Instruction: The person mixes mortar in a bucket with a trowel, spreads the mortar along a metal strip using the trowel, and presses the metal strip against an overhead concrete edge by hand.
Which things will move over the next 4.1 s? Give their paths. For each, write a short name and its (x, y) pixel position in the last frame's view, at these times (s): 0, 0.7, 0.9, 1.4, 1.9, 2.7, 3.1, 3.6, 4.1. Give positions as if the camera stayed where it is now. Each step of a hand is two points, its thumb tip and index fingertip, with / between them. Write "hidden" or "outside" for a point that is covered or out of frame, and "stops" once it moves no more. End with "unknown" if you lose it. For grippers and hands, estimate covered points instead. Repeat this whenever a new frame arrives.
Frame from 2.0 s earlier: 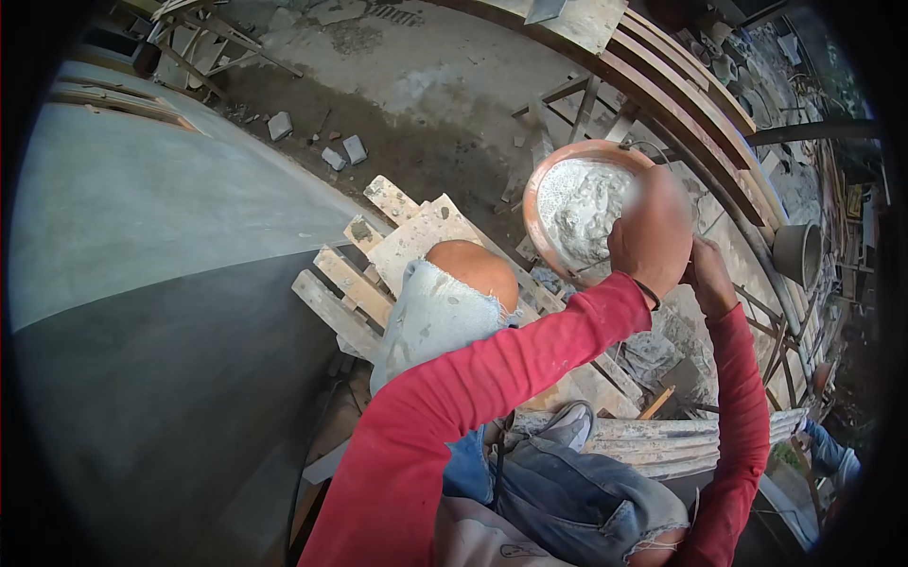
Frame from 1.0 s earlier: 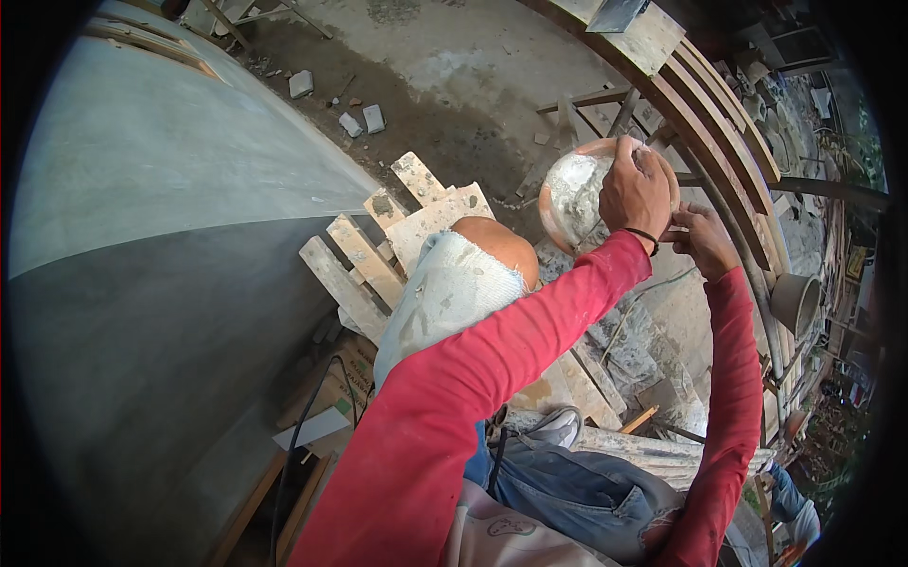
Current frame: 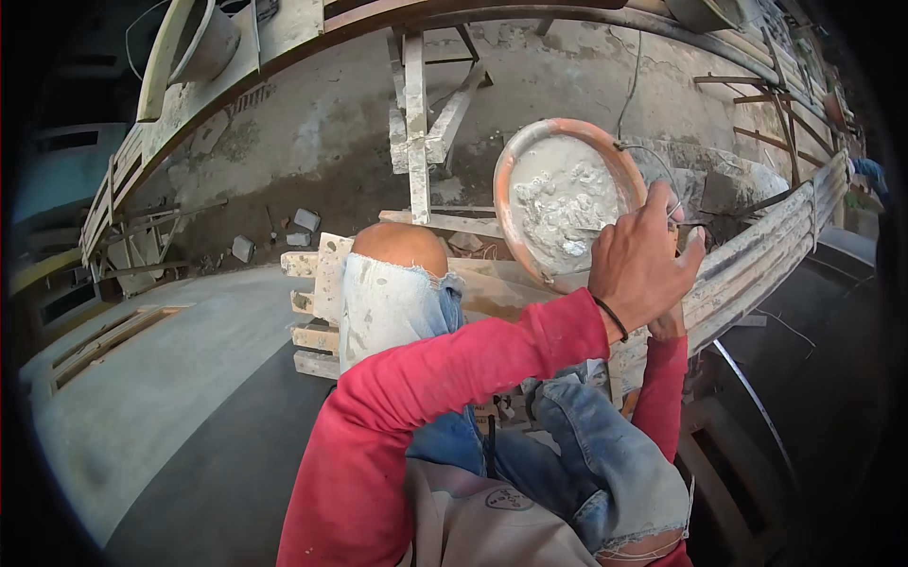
orange mortar bucket: (569, 203) (728, 372) (730, 382) (696, 346) (704, 343) (703, 347) (700, 343) (701, 351) (705, 342)
wooden-handled trowel: hidden (714, 421) (714, 421) (749, 426) (747, 373) (742, 403) (731, 389) (728, 419) (738, 407)
left hand: (695, 237)/(669, 215) (761, 402)/(750, 401) (765, 374)/(752, 375) (723, 284)/(702, 275) (713, 287)/(706, 289) (716, 295)/(708, 297) (709, 288)/(702, 289) stops
right hand: (656, 245)/(644, 237) (684, 415)/(684, 406) (682, 397)/(712, 417) (755, 409)/(742, 411) (757, 347)/(745, 359) (761, 394)/(747, 393) (722, 372)/(711, 385) (731, 407)/(714, 415) (755, 422)/(747, 415)

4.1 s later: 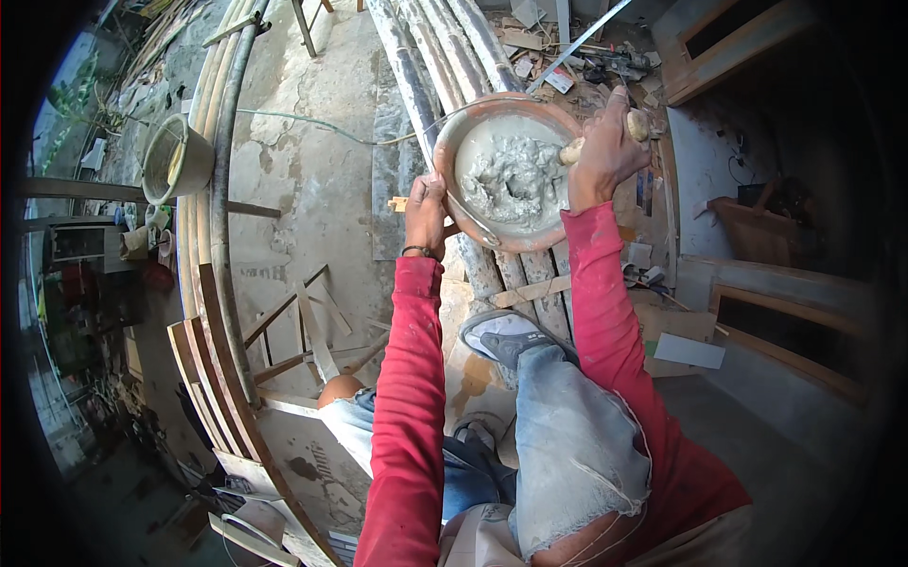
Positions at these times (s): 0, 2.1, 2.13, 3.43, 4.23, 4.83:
wooden-handled trowel: (579, 150) (544, 168) (537, 165) (557, 135) (573, 193) (539, 120)
right hand: (620, 93)/(605, 115) (550, 124)/(552, 149) (550, 111)/(552, 135) (568, 80)/(568, 102) (618, 169)/(627, 194) (566, 65)/(581, 94)

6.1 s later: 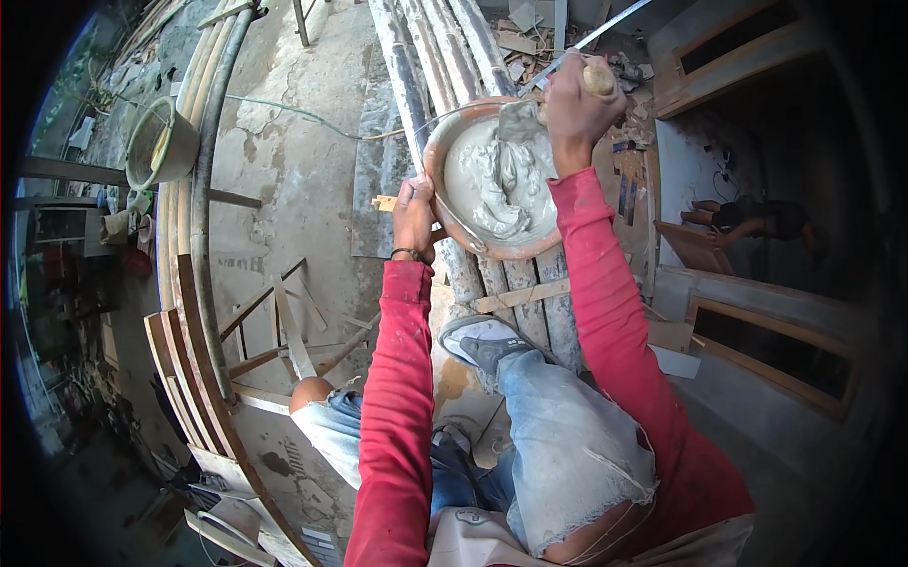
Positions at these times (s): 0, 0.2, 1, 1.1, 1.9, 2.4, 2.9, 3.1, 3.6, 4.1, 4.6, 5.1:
wooden-handled trowel: (550, 111) (539, 158) (537, 132) (531, 118) (543, 158) (528, 162) (545, 162) (543, 120) (568, 172) (527, 134) (543, 180) (521, 140)
right hand: (574, 58)/(574, 86) (543, 112)/(550, 136) (566, 79)/(568, 105) (557, 65)/(555, 87) (544, 114)/(551, 136) (541, 118)/(546, 141) (549, 126)/(557, 149) (564, 66)/(570, 94) (589, 139)/(594, 168) (543, 77)/(552, 104) (574, 135)/(583, 162) (537, 81)/(544, 106)

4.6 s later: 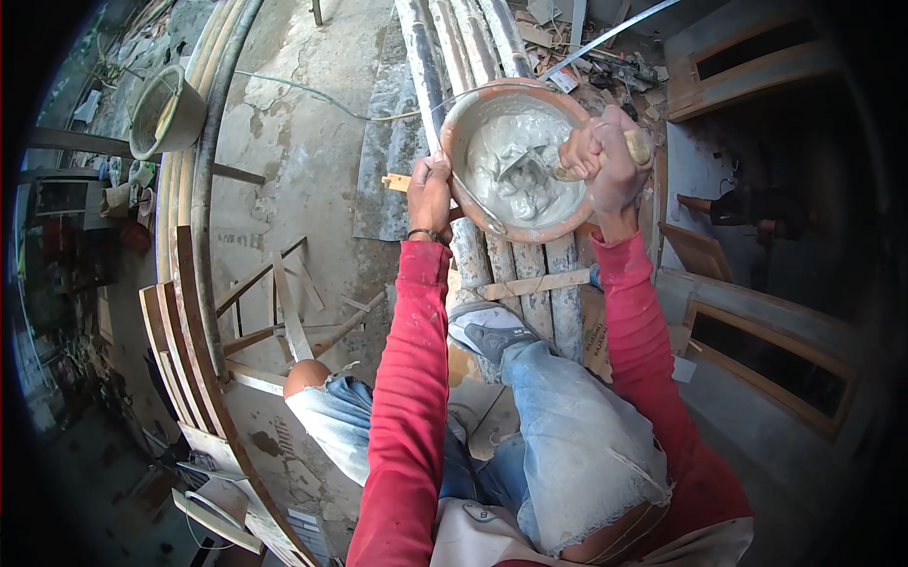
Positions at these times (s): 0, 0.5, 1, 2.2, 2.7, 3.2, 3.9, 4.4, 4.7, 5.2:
orange mortar bucket: (521, 160) (516, 161) (509, 159) (524, 158) (514, 158) (520, 157) (540, 156) (538, 162) (516, 150) (534, 156)
wooden-handled trowel: (566, 166) (544, 124) (572, 162) (629, 184) (571, 76) (627, 186) (542, 133) (556, 157) (553, 115) (622, 207)
left hand: (443, 155)/(452, 162) (441, 156)/(451, 159) (437, 154)/(444, 158) (440, 153)/(447, 158) (439, 153)/(447, 158) (440, 154)/(448, 162) (453, 148)/(460, 158) (467, 148)/(469, 159) (450, 146)/(454, 154) (456, 149)/(460, 159)
right hand: (601, 123)/(608, 151) (565, 66)/(570, 91) (600, 133)/(598, 161) (675, 137)/(677, 169) (596, 32)/(600, 59) (675, 157)/(672, 186) (536, 90)/(538, 103) (575, 111)/(572, 130) (580, 78)/(573, 87) (664, 176)/(661, 202)

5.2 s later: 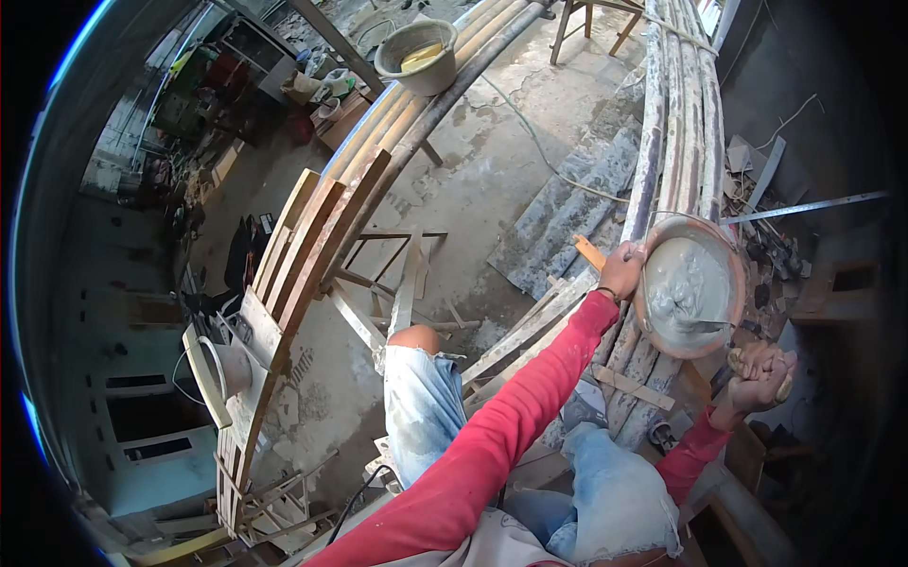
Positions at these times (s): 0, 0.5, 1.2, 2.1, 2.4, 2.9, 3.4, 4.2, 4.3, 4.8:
wooden-handled trowel: (735, 354) (735, 262) (711, 277) (709, 284) (723, 261) (721, 327) (696, 270) (736, 265) (734, 260) (732, 336)
right hand: (771, 345)/(760, 363) (763, 239)/(754, 255) (730, 255)/(726, 270) (730, 259)/(727, 275) (746, 237)/(741, 255) (753, 315)/(743, 336) (717, 248)/(715, 269) (761, 232)/(757, 253) (760, 235)/(755, 255) (761, 324)/(754, 344)

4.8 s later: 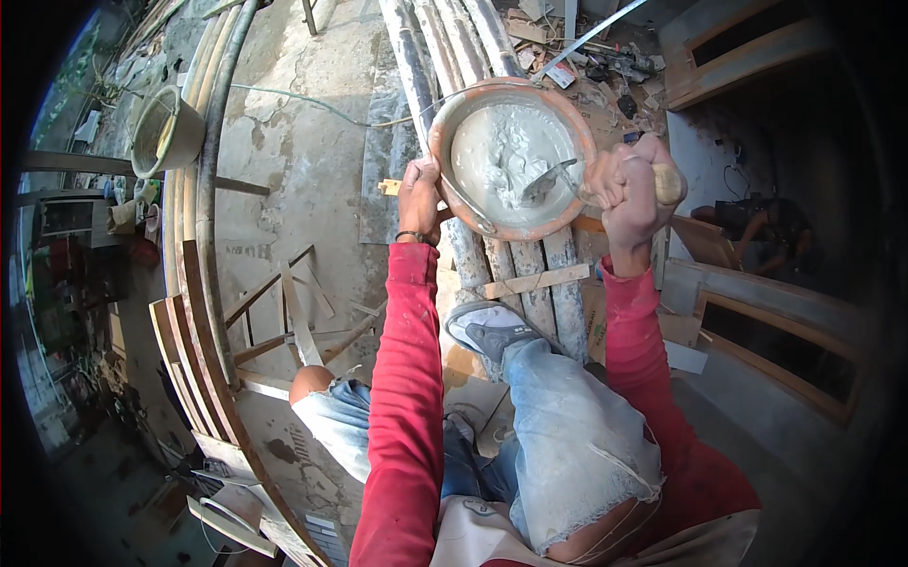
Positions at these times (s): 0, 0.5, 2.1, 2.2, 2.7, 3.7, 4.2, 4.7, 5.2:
wooden-handled trowel: (589, 187) (524, 127) (534, 127) (540, 122) (584, 167) (597, 183) (533, 126) (560, 165) (554, 131)
right hand: (619, 152)/(625, 178) (529, 85)/(537, 106) (545, 87)/(553, 108) (545, 73)/(554, 95) (617, 133)/(619, 163) (642, 143)/(647, 178) (550, 84)/(555, 107) (569, 127)/(575, 145) (567, 89)/(568, 113)

